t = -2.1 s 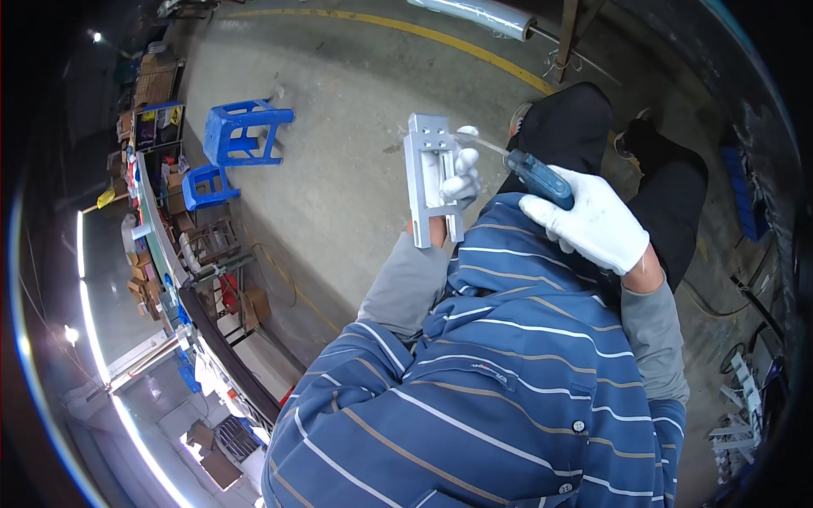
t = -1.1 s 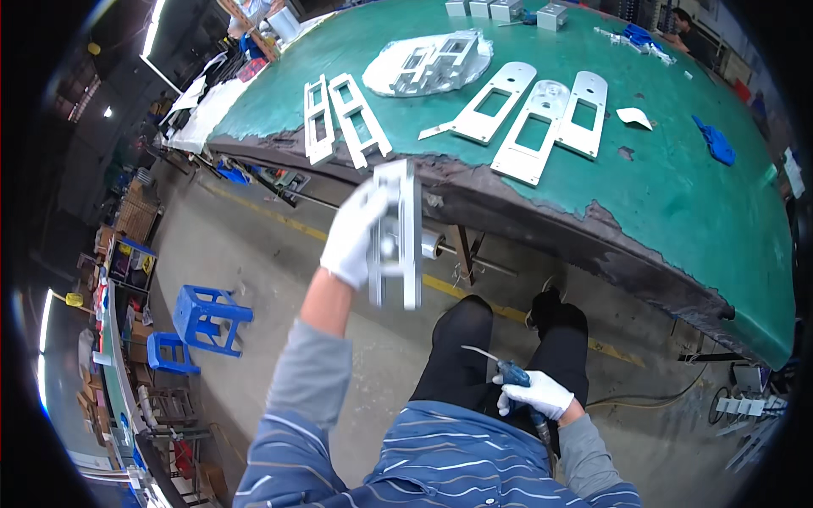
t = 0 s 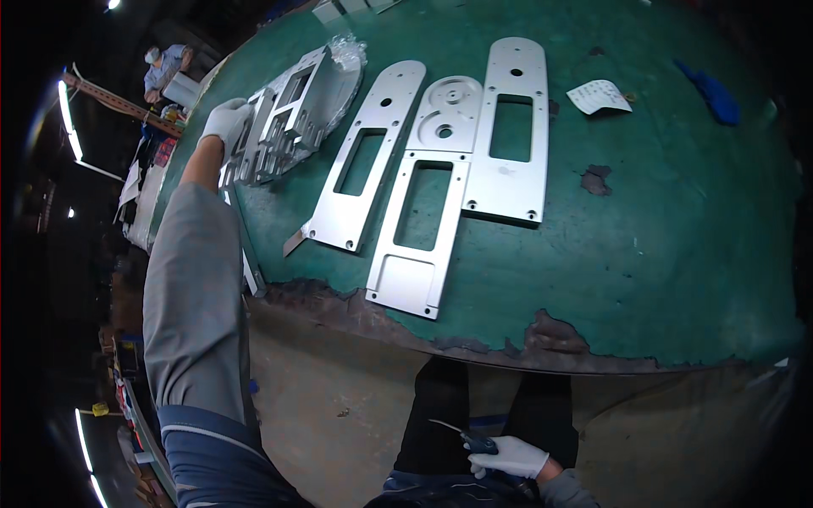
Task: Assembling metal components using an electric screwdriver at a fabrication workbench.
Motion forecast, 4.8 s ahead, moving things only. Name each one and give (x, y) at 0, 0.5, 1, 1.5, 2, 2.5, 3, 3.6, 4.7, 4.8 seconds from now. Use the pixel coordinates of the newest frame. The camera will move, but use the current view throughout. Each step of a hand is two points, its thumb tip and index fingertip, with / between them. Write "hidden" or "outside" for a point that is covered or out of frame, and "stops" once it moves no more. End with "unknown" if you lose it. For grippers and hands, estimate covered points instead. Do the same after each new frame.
blue air blow gun: (480, 444) (492, 445) (503, 440) (503, 459) outside (385, 499) (376, 489) (368, 480) (354, 468) (372, 491)
rectangular slotted metal bracket: (246, 135) (230, 147) (230, 147) hidden hidden hidden hidden hidden hidden hidden
round-ended metal plate with window: (368, 150) (363, 144) (331, 155) (337, 490) (332, 469) (340, 468) (346, 467) (345, 470) (347, 467) (348, 464)
left hand: (244, 106)/(239, 102) (384, 148)/(360, 134) (352, 145)/(342, 152) (308, 491)/(341, 451) (303, 462)/(329, 442) (307, 464)/(337, 442) (310, 464)/(344, 442) (313, 464)/(347, 444) (322, 460)/(346, 441) (323, 458)/(343, 439)
right hand: (475, 457)/(472, 456) (491, 458)/(483, 452) (504, 454)/(494, 446) (496, 473)/(489, 457) outside/(412, 507) outside/(395, 496) (371, 505)/(387, 488) (360, 497)/(380, 482) (353, 486)/(374, 474) (369, 507)/(388, 495)

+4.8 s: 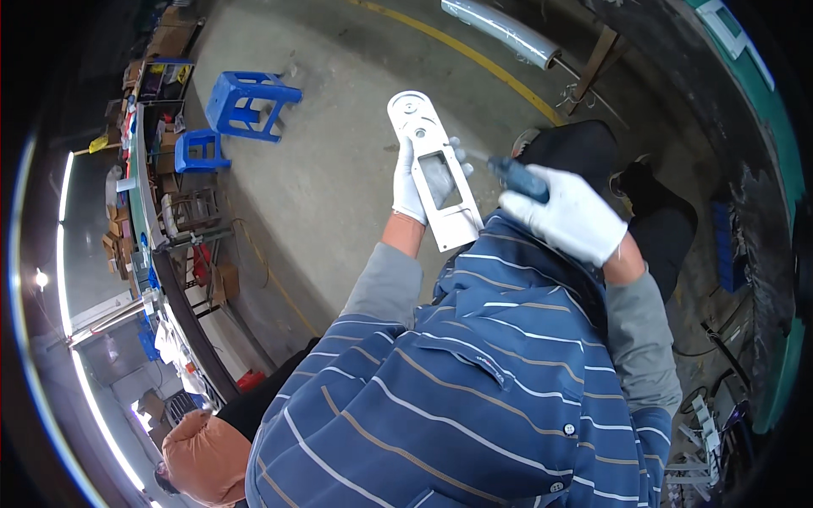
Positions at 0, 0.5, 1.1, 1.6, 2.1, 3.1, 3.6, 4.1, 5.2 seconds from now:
blue air blow gun: (520, 178) (533, 267) (539, 240) (567, 239) (528, 217) (537, 213) (653, 255) (623, 253) (612, 227)
round-ended metal plate with window: (432, 165) (409, 154) (428, 151) (440, 156) (444, 154) (459, 89) hidden hidden (455, 91)
left hand: (408, 139)/(445, 133) (388, 133)/(417, 120) (406, 123)/(438, 112) (431, 136)/(445, 136) (436, 134)/(446, 130) (433, 68)/(444, 62) unknown
right hand: (508, 196)/(523, 201) (523, 285)/(530, 270) (531, 258)/(538, 248) (553, 254)/(552, 249) (521, 232)/(532, 223) (530, 235)/(540, 207) (620, 259)/(655, 216) (604, 261)/(627, 231) (588, 248)/(597, 216)

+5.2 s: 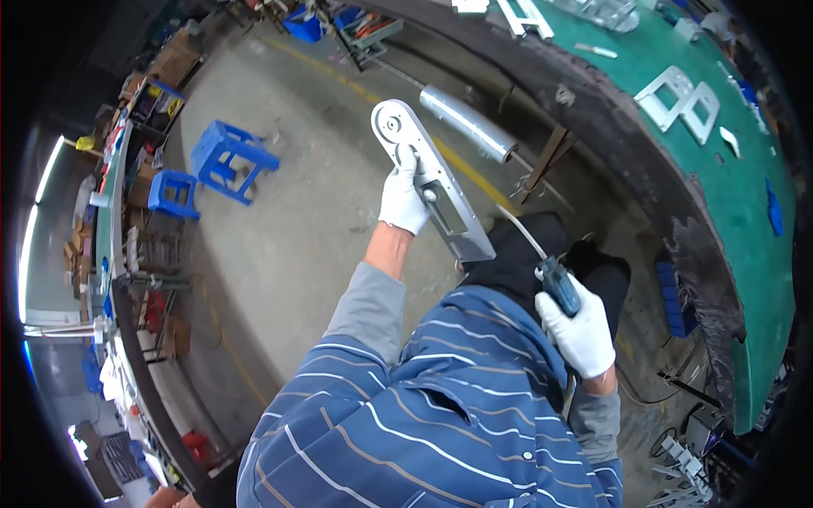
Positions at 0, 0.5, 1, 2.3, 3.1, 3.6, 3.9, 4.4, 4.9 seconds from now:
blue air blow gun: (558, 286) (522, 258) (508, 269) (512, 302) (503, 314) (508, 312) (500, 312) (466, 280) (473, 278)
round-ended metal plate with window: (431, 180) (421, 228) (421, 229) (416, 230) (413, 233) (420, 229) (435, 228) (421, 232) (425, 231)
left hand: (408, 151)/(425, 155) (408, 193)/(424, 208) (409, 191)/(424, 204) (399, 191)/(419, 207) (381, 192)/(417, 202) (383, 191)/(441, 191) (404, 189)/(455, 194) (396, 197)/(444, 201) (404, 192)/(447, 201)
right hand: (539, 304)/(545, 280) (513, 273)/(507, 266) (518, 276)/(498, 272) (504, 314)/(499, 312) (494, 323)/(498, 324) (497, 324)/(501, 316) (491, 322)/(495, 318) (459, 293)/(469, 295) (462, 290)/(474, 294)

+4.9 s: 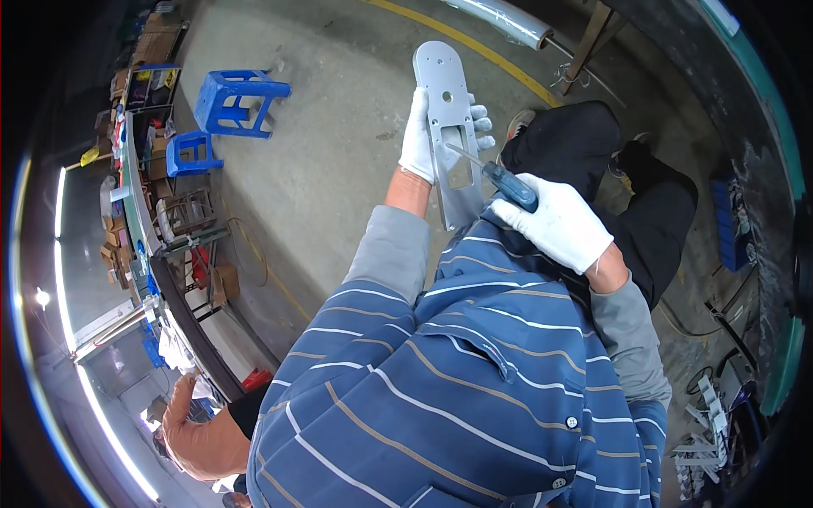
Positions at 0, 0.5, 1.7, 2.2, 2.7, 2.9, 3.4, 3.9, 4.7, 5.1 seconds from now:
blue air blow gun: (511, 185) (541, 182) (537, 175) (548, 140) (531, 141) (512, 140) (508, 101) (513, 100) (533, 110) (527, 152)
round-ended metal plate with window: (450, 131) (443, 129) (442, 130) (446, 140) (444, 140) (440, 140) (437, 146) (429, 147) (416, 144) (415, 147)
left hand: (416, 89)/(472, 94) (448, 86)/(447, 98) (417, 93)/(465, 91) (424, 101)/(471, 98) (412, 98)/(465, 95) (404, 99)/(460, 94) (406, 105)/(457, 101) (403, 110)/(449, 100) (395, 115)/(427, 106) (396, 115)/(424, 107)
right hand: (498, 203)/(514, 205) (524, 201)/(531, 195) (525, 193)/(535, 203) (538, 153)/(543, 172) (523, 154)/(519, 158) (504, 158)/(506, 167) (499, 118)/(503, 134) (509, 111)/(509, 127) (526, 119)/(526, 143) (521, 161)/(513, 175)

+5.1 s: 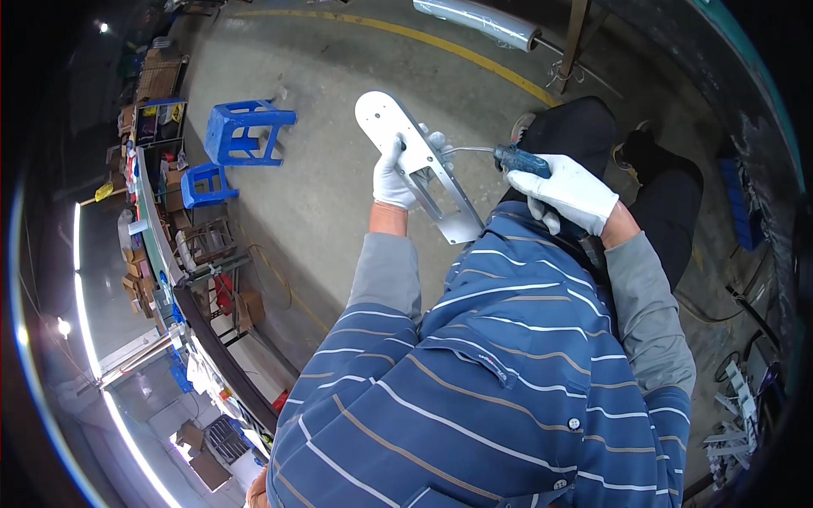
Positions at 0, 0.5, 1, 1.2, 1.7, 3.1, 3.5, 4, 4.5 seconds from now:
blue air blow gun: (522, 161) (529, 172) (530, 185) (528, 185) (527, 183) (516, 227) (532, 210) (556, 191) (565, 228)
round-ended metal plate with window: (418, 166) (419, 169) (413, 167) (401, 163) (402, 163) (383, 146) (383, 146) (395, 149) (408, 172)
left hand: (395, 137)/(422, 126) (395, 138)/(422, 127) (385, 139)/(410, 125) (373, 136)/(395, 121) (371, 134)/(393, 120) (338, 129)/(353, 109) (347, 126)/(362, 108) (338, 129)/(363, 106) (362, 131)/(417, 96)
right hand: (517, 171)/(512, 185) (522, 183)/(521, 198) (523, 198)/(528, 211) (522, 199)/(529, 213) (520, 195)/(528, 214) (513, 241)/(524, 230) (522, 228)/(534, 220) (549, 207)/(546, 205) (553, 252)/(546, 238)

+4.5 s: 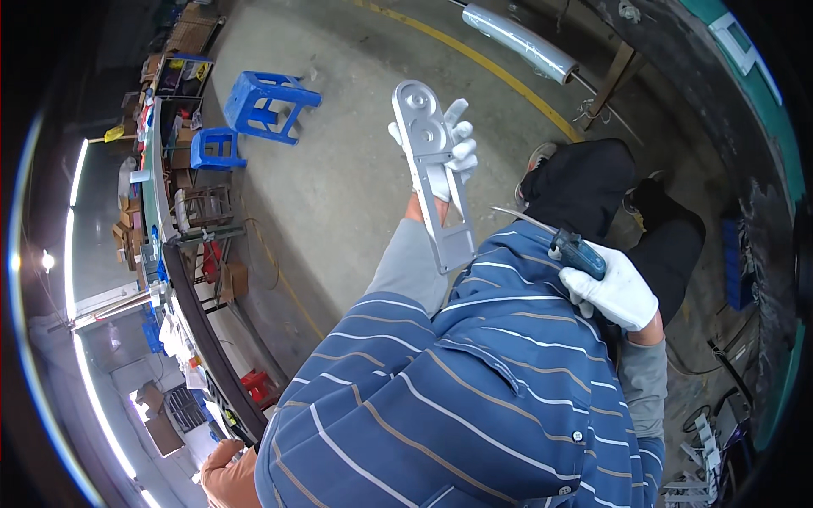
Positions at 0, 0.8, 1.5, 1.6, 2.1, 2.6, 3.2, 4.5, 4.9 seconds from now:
blue air blow gun: (578, 253) (636, 241) (642, 250) (643, 248) (644, 243) (651, 248) (656, 249) (571, 255) (583, 225)
round-ended metal plate with window: (433, 173) (514, 156) hidden hidden hidden hidden hidden hidden hidden
round-ended metal plate with window: (733, 42) (733, 42) (733, 42) (733, 42) hidden (739, 50) (689, 92) (461, 115) (485, 130)
left hand: (399, 123)/(461, 101) (524, 152)/(527, 137) unknown
right hand: (565, 272)/(558, 259) (626, 258)/(615, 241) (639, 262)/(625, 252) (640, 258)/(626, 250) (642, 253)/(627, 248) (647, 258)/(633, 247) (653, 259)/(639, 247) (557, 269)/(564, 259) (567, 236)/(572, 241)

